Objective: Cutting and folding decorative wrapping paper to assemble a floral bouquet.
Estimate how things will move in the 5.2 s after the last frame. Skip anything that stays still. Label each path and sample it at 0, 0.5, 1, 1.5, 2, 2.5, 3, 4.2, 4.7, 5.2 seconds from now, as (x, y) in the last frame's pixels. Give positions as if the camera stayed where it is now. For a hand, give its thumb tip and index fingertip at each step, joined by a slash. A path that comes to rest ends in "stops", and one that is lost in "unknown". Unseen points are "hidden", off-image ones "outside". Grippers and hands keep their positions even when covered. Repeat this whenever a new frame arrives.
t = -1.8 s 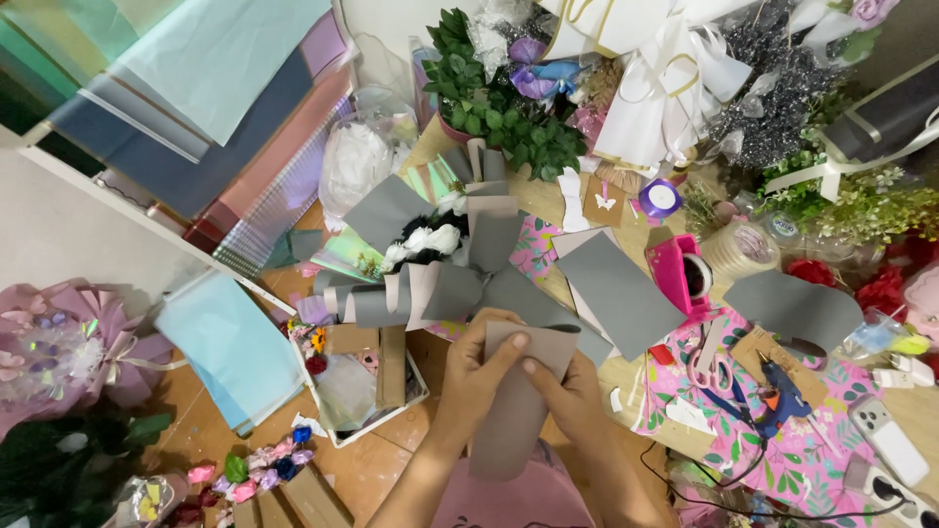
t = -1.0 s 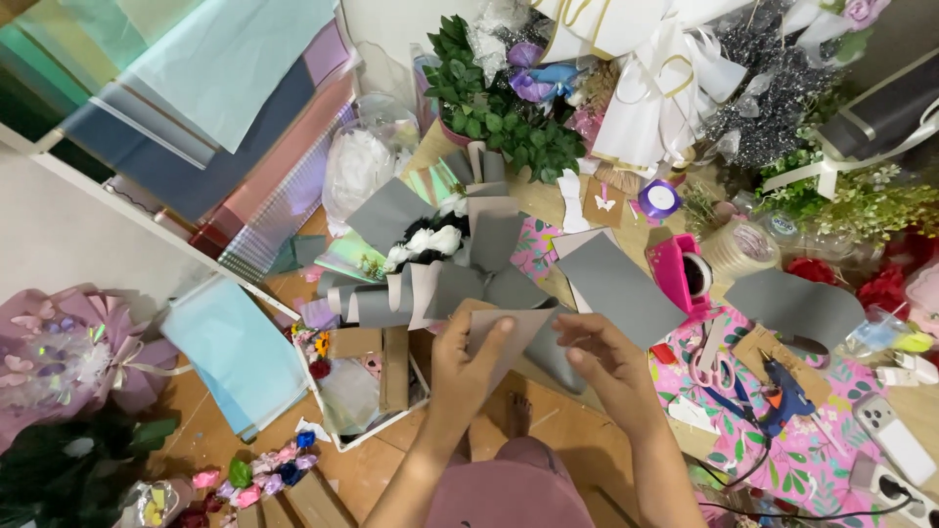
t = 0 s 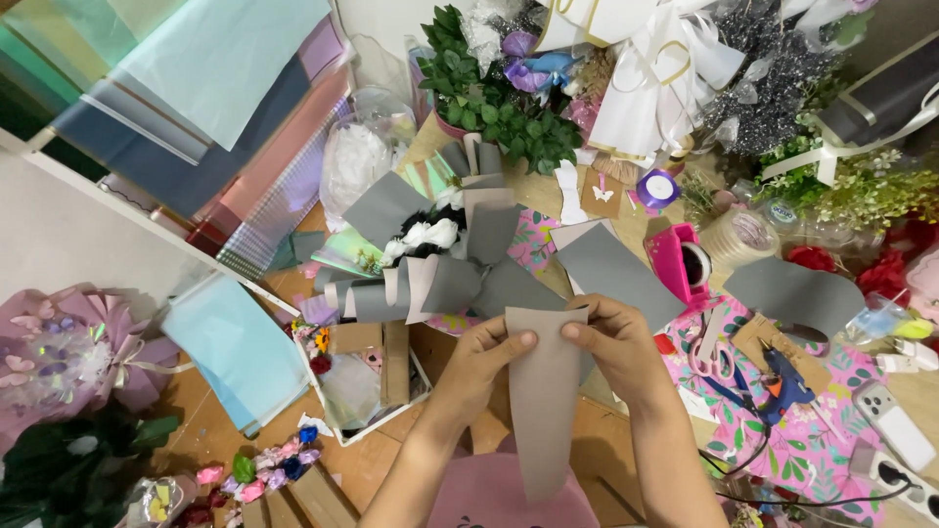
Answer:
folded pale pink wrapping paper: (543, 393) (552, 374) (556, 396) (556, 354) (545, 343) (539, 340) stops
left hand: (543, 332)/(548, 325) (537, 325)/(536, 324) (532, 342)/(531, 333) (513, 312)/(512, 308) (512, 319)/(498, 292) (510, 318)/(492, 288) (505, 315)/(491, 285) (505, 318)/(491, 288) (505, 318)/(489, 288) (508, 321)/(497, 294)
right hand: (556, 326)/(561, 328) (532, 326)/(536, 325) (520, 340)/(521, 321) (515, 301)/(517, 302) (498, 289)/(499, 289) (492, 285)/(494, 284) (490, 285)/(495, 283) (585, 377)/(586, 371) stops

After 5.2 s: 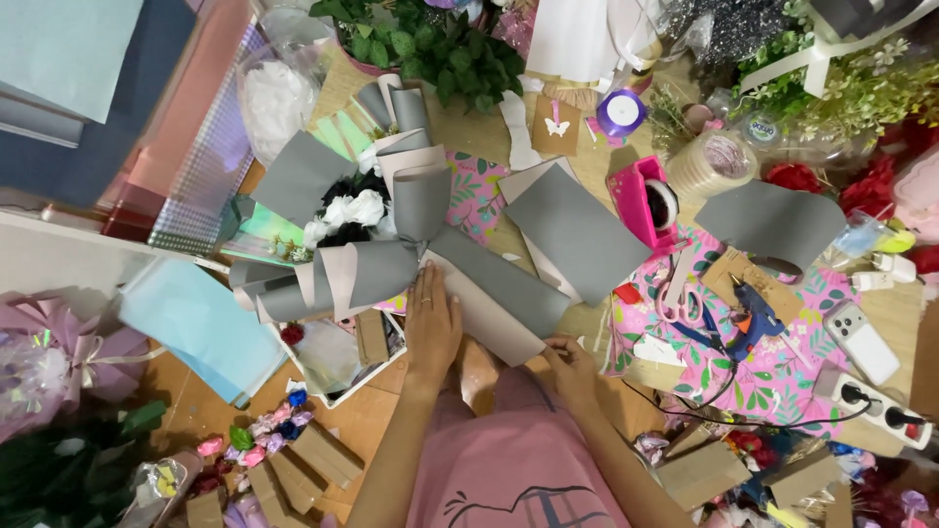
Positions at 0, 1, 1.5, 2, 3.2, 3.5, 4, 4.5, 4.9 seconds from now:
strip of clear tape: hidden hidden hidden hidden hidden hidden (678, 254) (672, 268) (673, 275)
left hand: (454, 299)/(439, 270) (457, 297)/(446, 272) (459, 290)/(447, 271) (462, 289)/(446, 271) (464, 279)/(447, 270) stops
right hand: (544, 346)/(545, 340) (544, 347)/(546, 343) (563, 345)/(564, 340) (614, 324)/(629, 337) (683, 240)/(683, 235) (670, 229)/(670, 231) (691, 254)/(703, 258) (690, 286)/(688, 284) (684, 293)/(682, 288)

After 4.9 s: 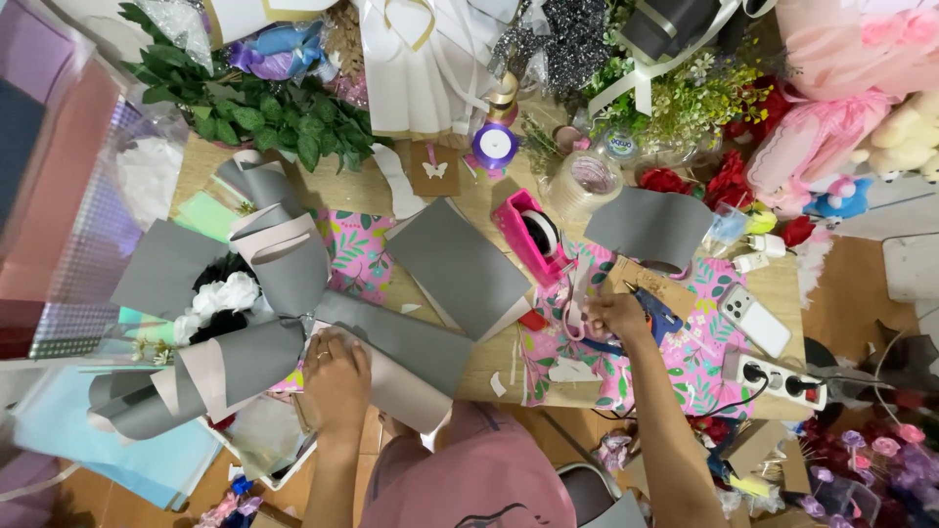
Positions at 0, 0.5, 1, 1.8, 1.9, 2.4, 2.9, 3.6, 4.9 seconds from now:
folded pale pink wrapping paper: (396, 384) (401, 389) (403, 380) (387, 376) (385, 377) (385, 382) (393, 378) (400, 381) (378, 378)
strip of clear tape: (575, 293) (573, 274) (489, 291) (315, 324) (315, 328) (314, 335) (308, 340) (317, 329) hidden
left hand: (355, 342)/(335, 338) (357, 348)/(339, 343) (367, 349)/(337, 336) (364, 331)/(322, 330) (360, 331)/(321, 329) (355, 334)/(322, 331) (356, 331)/(335, 326) (358, 333)/(333, 326) (336, 357)/(318, 349)
right hand: (587, 309)/(586, 304) (574, 286)/(578, 280) (506, 296)/(500, 295) (319, 324)/(317, 322) (318, 322)/(316, 321) (313, 327)/(315, 324) (312, 329)/(308, 329) (325, 321)/(329, 291) (359, 273)/(359, 272)

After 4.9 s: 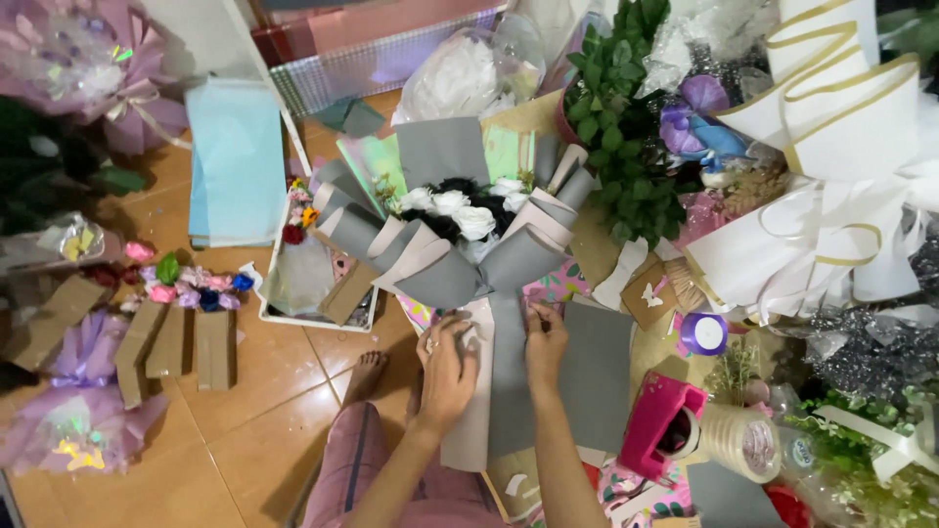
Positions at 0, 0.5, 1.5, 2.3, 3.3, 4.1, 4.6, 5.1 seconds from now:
strip of clear tape: hidden hidden hidden hidden (646, 525) (655, 525) (522, 379) (483, 319)
left hand: (473, 347)/(469, 328) (448, 346)/(449, 312) (565, 492)/(581, 493) (638, 473)/(636, 463) (672, 493)/(654, 510) (684, 500)/(671, 507) (489, 359)/(488, 361) (439, 319)/(439, 318)
right hand: (533, 306)/(532, 304) (496, 348)/(490, 305) outside (668, 468)/(682, 458) outside outside (573, 410)/(570, 404) (516, 315)/(526, 302)

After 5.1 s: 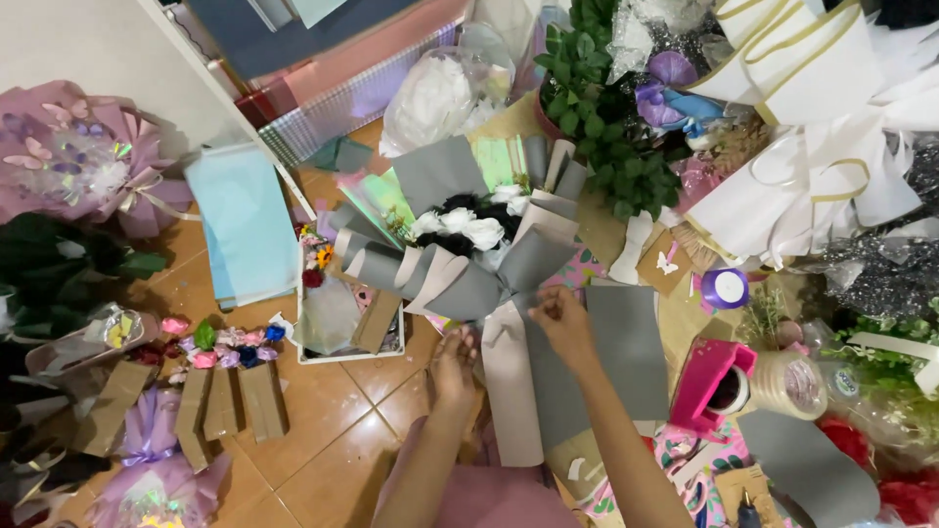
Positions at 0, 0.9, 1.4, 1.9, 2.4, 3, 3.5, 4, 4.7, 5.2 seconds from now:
folded pale pink wrapping paper: (511, 386) (511, 386) (511, 386) (507, 390) (514, 380) (518, 387) (518, 387) (515, 385) (499, 381) (491, 388)
left hand: (462, 330)/(461, 329) (460, 325)/(455, 328) (464, 323)/(461, 319) (460, 335)/(462, 321) (467, 313)/(467, 312) (461, 317)/(465, 319) (469, 314)/(469, 316) (471, 318)/(468, 320) (464, 321)/(467, 311) (462, 359)/(471, 364)
right hand: (533, 311)/(540, 297) (521, 301)/(530, 295) (519, 300)/(532, 293) (553, 298)/(559, 301) (529, 286)/(547, 291) (534, 288)/(549, 294) (531, 285)/(543, 292) (525, 282)/(542, 290) (522, 289)/(539, 292) (527, 321)/(538, 315)

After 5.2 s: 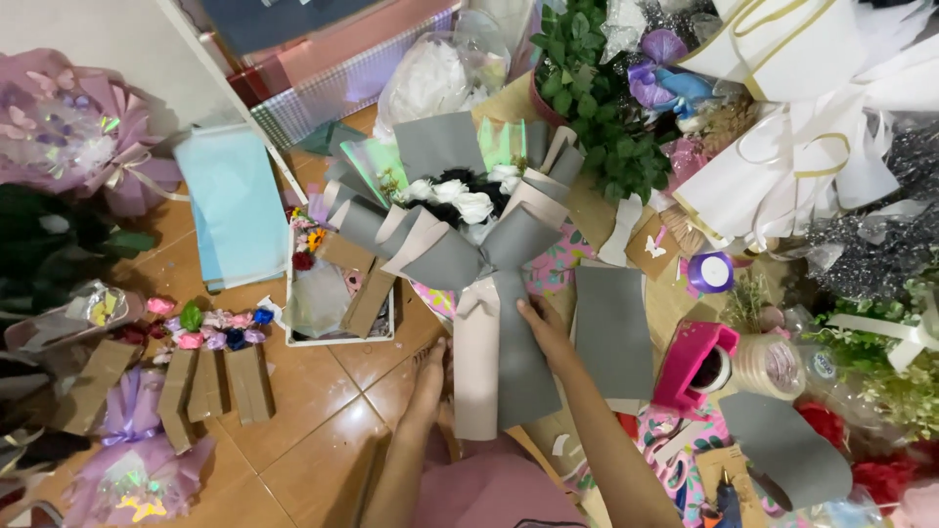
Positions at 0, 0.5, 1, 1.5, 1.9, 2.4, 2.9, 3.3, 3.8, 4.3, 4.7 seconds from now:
gray-wrapped black and white rose bouquet: (469, 232) (478, 247) (480, 252) (481, 253) (481, 255) (480, 250) (469, 240) stops
blue hot glue gun: (728, 505) (728, 505) (728, 505) (728, 505) (728, 505) (728, 505) (728, 505) (725, 519) (732, 518) (767, 513) (652, 481)
left hand: (447, 333)/(456, 339) (450, 428)/(457, 414) (499, 435)/(492, 431) (503, 429)/(503, 433) (505, 434)/(509, 440) (503, 443)/(506, 435) (500, 470)/(491, 435) (505, 478)/(499, 439) (518, 472)/(501, 435) (521, 466)/(509, 425) (515, 458)/(503, 424)
right hand: (513, 294)/(525, 292) (544, 375)/(551, 358) (545, 385)/(551, 373) (544, 391)/(550, 379) (544, 388)/(550, 378) (545, 391)/(551, 381) (713, 527)/(721, 520) outside outside/(716, 527) outside/(738, 527) (617, 502)/(621, 495)

